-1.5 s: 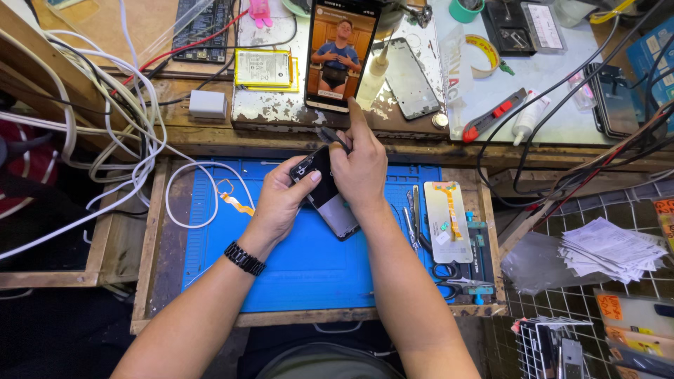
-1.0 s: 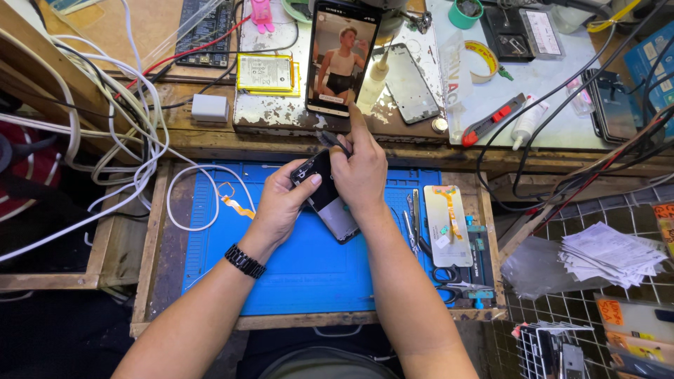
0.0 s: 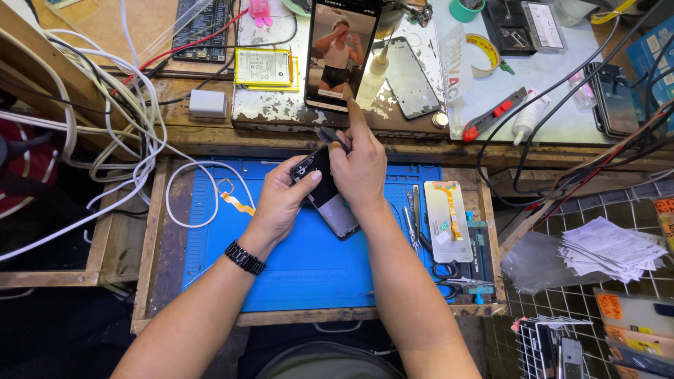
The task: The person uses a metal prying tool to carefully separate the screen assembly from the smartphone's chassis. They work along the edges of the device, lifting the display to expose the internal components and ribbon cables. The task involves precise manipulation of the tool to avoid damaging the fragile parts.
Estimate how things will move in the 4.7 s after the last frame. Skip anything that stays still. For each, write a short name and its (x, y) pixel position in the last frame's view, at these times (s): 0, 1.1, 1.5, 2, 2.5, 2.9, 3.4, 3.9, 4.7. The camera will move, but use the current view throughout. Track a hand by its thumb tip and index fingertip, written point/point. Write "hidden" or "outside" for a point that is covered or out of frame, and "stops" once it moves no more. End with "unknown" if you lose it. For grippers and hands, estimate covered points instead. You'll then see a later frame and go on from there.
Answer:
right hand: (341, 143)/(352, 96) (338, 143)/(345, 96) (336, 143)/(339, 100) stops

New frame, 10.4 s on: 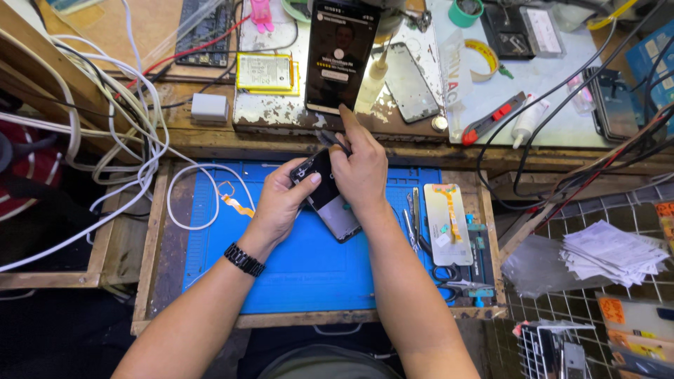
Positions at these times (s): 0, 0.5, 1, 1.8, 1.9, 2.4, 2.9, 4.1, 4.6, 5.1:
metal prying tool: (331, 140) (329, 140) (327, 139) (327, 139) (326, 139) (326, 140) (330, 139) (324, 125) (331, 131) (332, 132)
right hand: (340, 145)/(343, 104) (339, 145)/(342, 104) (336, 143)/(339, 103) (336, 145)/(339, 104) (335, 146)/(339, 105) (334, 144)/(337, 103) (340, 144)/(345, 104) (334, 133)/(335, 84) (346, 139)/(359, 88) (345, 139)/(360, 87)

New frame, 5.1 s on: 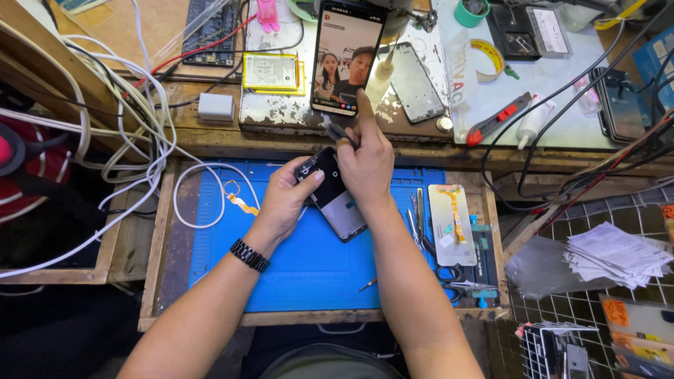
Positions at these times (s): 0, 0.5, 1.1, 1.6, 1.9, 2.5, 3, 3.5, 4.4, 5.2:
right hand: (349, 139)/(365, 87) (337, 136)/(346, 85) (345, 143)/(358, 90) (345, 142)/(361, 91) (344, 142)/(361, 90) (340, 142)/(349, 91) (343, 144)/(353, 96) (349, 141)/(354, 98) (346, 144)/(359, 93) (344, 145)/(357, 90)

